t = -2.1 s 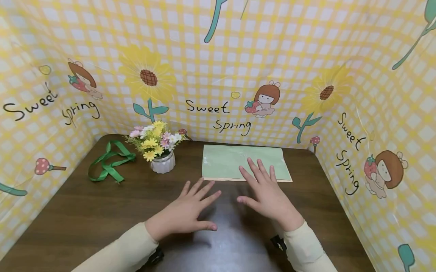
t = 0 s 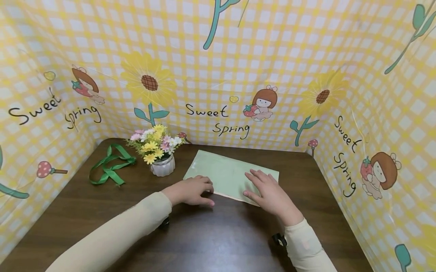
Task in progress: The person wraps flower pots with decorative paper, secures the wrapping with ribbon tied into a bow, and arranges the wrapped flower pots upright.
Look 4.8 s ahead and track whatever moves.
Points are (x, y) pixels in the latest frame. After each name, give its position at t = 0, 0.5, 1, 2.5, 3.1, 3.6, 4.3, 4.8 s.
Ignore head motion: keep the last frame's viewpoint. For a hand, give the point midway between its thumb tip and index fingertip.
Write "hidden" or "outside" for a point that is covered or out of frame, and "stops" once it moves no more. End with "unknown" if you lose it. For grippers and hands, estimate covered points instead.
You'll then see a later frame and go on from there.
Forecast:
green and beige wrapping paper: (230, 175) (228, 181) (226, 184) (227, 188) stops
left hand: (207, 198) (199, 199) (196, 196) (198, 219) (196, 216) (192, 212) stops
right hand: (237, 183) (233, 198) (228, 214) (209, 220) (207, 224) (200, 228) (199, 227) (204, 215)

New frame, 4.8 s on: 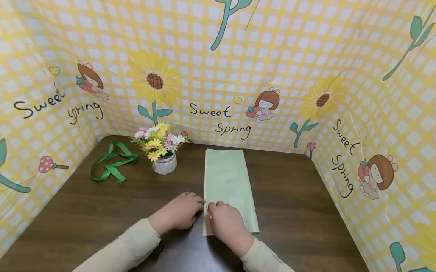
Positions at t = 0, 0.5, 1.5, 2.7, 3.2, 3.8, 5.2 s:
green and beige wrapping paper: (229, 187) (229, 186) (243, 185) (227, 189) (224, 187) stops
left hand: (192, 211) (192, 212) (185, 206) (182, 195) (185, 191) (182, 188) (158, 155)
right hand: (206, 213) (214, 213) (288, 193) (269, 194) (254, 191) stops

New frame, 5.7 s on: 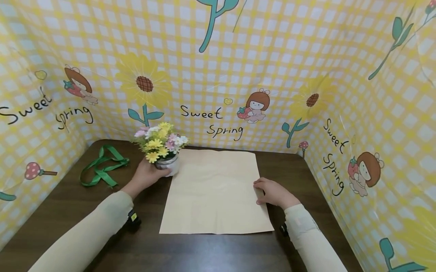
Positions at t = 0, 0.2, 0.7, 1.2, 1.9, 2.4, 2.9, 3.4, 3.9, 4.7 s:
green and beige wrapping paper: (217, 189) (217, 189) (217, 189) (217, 193) (209, 196) (198, 198) stops
white pot of flowers: (163, 151) (183, 153) (219, 160) (220, 165) (211, 166) (201, 168) (202, 168) (201, 168) (213, 166) (229, 169)
left hand: (162, 158) (180, 161) (211, 168) (213, 172) (205, 174) (194, 175) (194, 176) (194, 176) (198, 175) (207, 176)
right hand: (247, 192) (247, 192) (247, 193) (247, 193) (238, 193) (230, 194) stops

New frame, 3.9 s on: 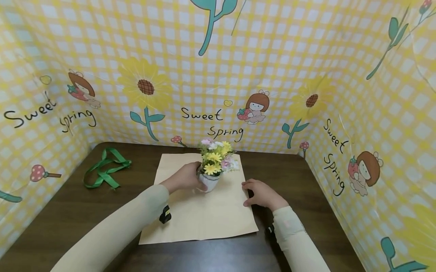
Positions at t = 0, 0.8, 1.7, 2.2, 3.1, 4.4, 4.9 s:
white pot of flowers: (214, 167) (230, 170) (234, 176) (235, 178) stops
left hand: (199, 176) (208, 177) (215, 179) (218, 178) (154, 184) (151, 187) (150, 186)
right hand: (235, 194) (235, 195) (217, 179) stops

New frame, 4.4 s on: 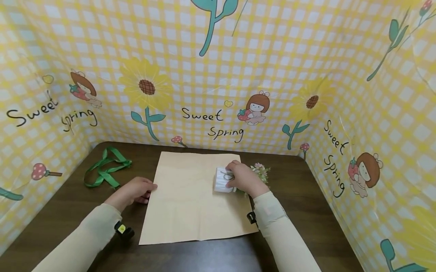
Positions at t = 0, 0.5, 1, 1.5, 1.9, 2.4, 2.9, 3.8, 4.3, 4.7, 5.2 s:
green and beige wrapping paper: (200, 193) (200, 194) (200, 194) (194, 197) (195, 198) (201, 200) (207, 198) (213, 192) stops
white pot of flowers: (234, 180) (234, 179) (234, 179) (227, 182) (223, 183) (220, 185) (240, 175) (241, 175) (241, 175) (241, 180) (242, 189)
left hand: (151, 187) (150, 186) (153, 176) (158, 168) (174, 161) (199, 162) (210, 165) (204, 172) (198, 178) stops
right hand: (218, 177) (219, 177) (218, 177) (211, 179) (206, 181) (200, 183) (202, 180) unknown

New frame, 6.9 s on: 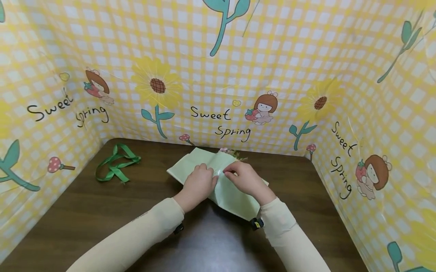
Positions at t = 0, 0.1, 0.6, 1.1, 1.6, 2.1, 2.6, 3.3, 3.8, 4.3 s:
green and beige wrapping paper: (219, 180) (216, 179) (211, 175) (216, 175) (215, 176) (214, 175) (214, 177) (216, 175) (217, 176) (220, 176)
white pot of flowers: (230, 154) (225, 152) (215, 151) (219, 151) (218, 151) stops
left hand: (206, 178) (203, 178) (195, 181) (174, 178) (166, 184) (164, 188) (167, 185) (169, 179) (173, 179) (177, 180)
right hand: (217, 172) (213, 174) (202, 176) (203, 179) (200, 175) (201, 175) (199, 175) (195, 175) stops

